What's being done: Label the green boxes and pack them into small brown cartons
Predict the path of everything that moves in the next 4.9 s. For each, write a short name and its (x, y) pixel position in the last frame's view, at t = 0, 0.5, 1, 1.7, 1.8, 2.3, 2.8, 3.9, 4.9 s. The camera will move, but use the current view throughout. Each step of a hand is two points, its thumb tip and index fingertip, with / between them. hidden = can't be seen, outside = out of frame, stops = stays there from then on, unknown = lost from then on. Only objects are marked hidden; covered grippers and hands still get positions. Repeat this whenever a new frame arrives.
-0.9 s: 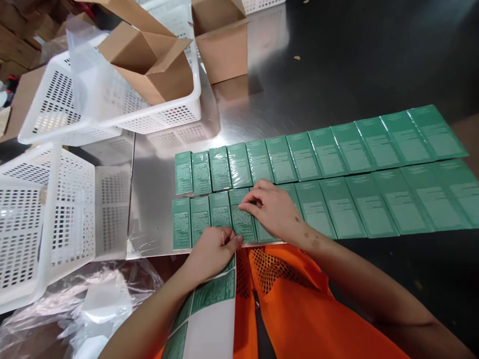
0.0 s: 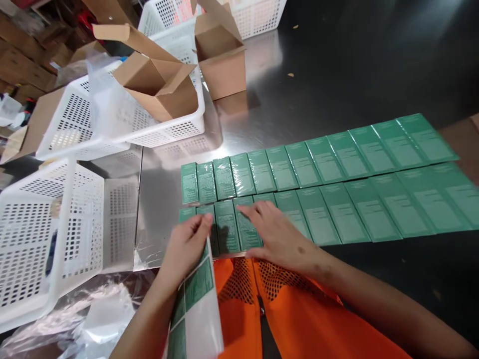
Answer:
partly used sheet of green labels: (198, 304) (217, 242) (221, 231) (229, 258) (232, 257) (235, 251) (231, 255) (241, 235) (200, 296)
green label sticker: hidden (220, 227) (233, 241) (242, 177) (242, 178) (244, 182) (245, 181) stops
green label sticker: hidden hidden hidden hidden hidden hidden hidden (229, 203) (289, 224)
left hand: (212, 214)/(206, 237) (190, 185)/(190, 206) (191, 174)/(191, 193) (239, 190)/(237, 202) (238, 189)/(238, 201) (240, 190)/(239, 203) (241, 190)/(235, 207) (212, 168)/(226, 174) (262, 228)/(262, 235)
right hand: (245, 252)/(237, 210) (225, 219)/(227, 221) (232, 243)/(218, 251) (241, 160)/(240, 161) (241, 162)/(240, 162) (245, 165)/(242, 165) (239, 165)/(245, 147) (240, 194)/(240, 198) (290, 203)/(297, 201)

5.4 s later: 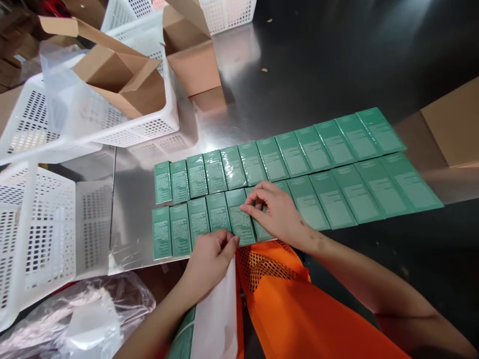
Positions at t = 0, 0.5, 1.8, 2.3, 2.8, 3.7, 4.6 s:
partly used sheet of green labels: (211, 319) (217, 317) (188, 226) (191, 214) (189, 216) (186, 238) (206, 252)
green label sticker: hidden hidden hidden hidden hidden (205, 209) (230, 163)
left hand: (237, 235)/(231, 252) (236, 233)/(233, 249) (143, 159)/(144, 157) (151, 195)/(147, 179) unknown
right hand: (242, 206)/(247, 208) (244, 204)/(247, 207) (214, 231)/(208, 196) (218, 205)/(245, 156) (217, 192)/(208, 180) (222, 191)/(220, 184) (228, 154)/(233, 152)

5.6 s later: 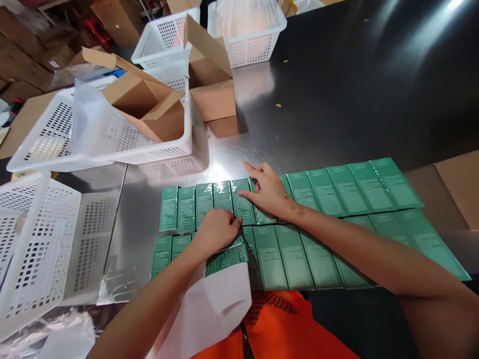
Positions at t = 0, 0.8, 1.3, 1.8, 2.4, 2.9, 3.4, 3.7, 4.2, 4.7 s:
partly used sheet of green labels: (216, 301) (177, 248) (130, 275) (51, 322) (167, 290) (157, 331) outside outside outside outside
two rows of green boxes: (277, 223) (271, 219) (228, 213) (212, 218) stops
green label sticker: (242, 207) (193, 197) stops
green label sticker: hidden hidden hidden hidden (181, 261) (189, 281) (197, 257) (198, 256) stops
left hand: (239, 218)/(234, 232) (164, 220)/(173, 220) unknown

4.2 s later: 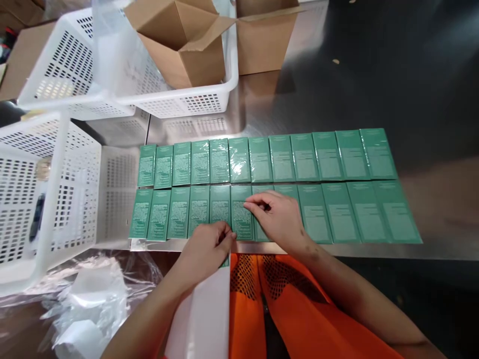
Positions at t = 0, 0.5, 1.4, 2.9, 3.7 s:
partly used sheet of green labels: (205, 314) (207, 315) (204, 256) (195, 239) (199, 235)
green label sticker: hidden hidden (191, 219) (239, 164) (240, 166)
left hand: (233, 232)/(229, 245) (232, 232)/(231, 244) (182, 203)/(189, 213) (235, 175)/(233, 189) (234, 175)/(232, 189)
right hand: (246, 203)/(245, 203) (246, 203)/(244, 204) (241, 238)/(241, 207) (239, 150)/(244, 151) (239, 152)/(245, 150)

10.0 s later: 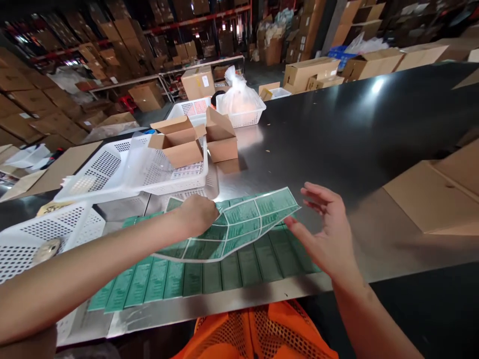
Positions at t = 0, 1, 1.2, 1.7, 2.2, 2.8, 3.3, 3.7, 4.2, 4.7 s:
full sheet of green labels: (228, 227) (157, 288) (138, 341) outside (153, 324) (171, 292) (170, 280) (173, 281) (176, 280) (182, 284)
left hand: (212, 229)/(209, 226) (152, 244)/(150, 257) (136, 285)/(136, 302) (141, 325)/(146, 321) unknown
right hand: (290, 215)/(308, 187) (210, 342)/(220, 269) (174, 356)/(158, 324) outside (192, 281)/(195, 287) (205, 244)/(215, 231) (202, 244)/(209, 231) (200, 250)/(207, 237) (208, 245)/(207, 251) (207, 259)/(209, 246)

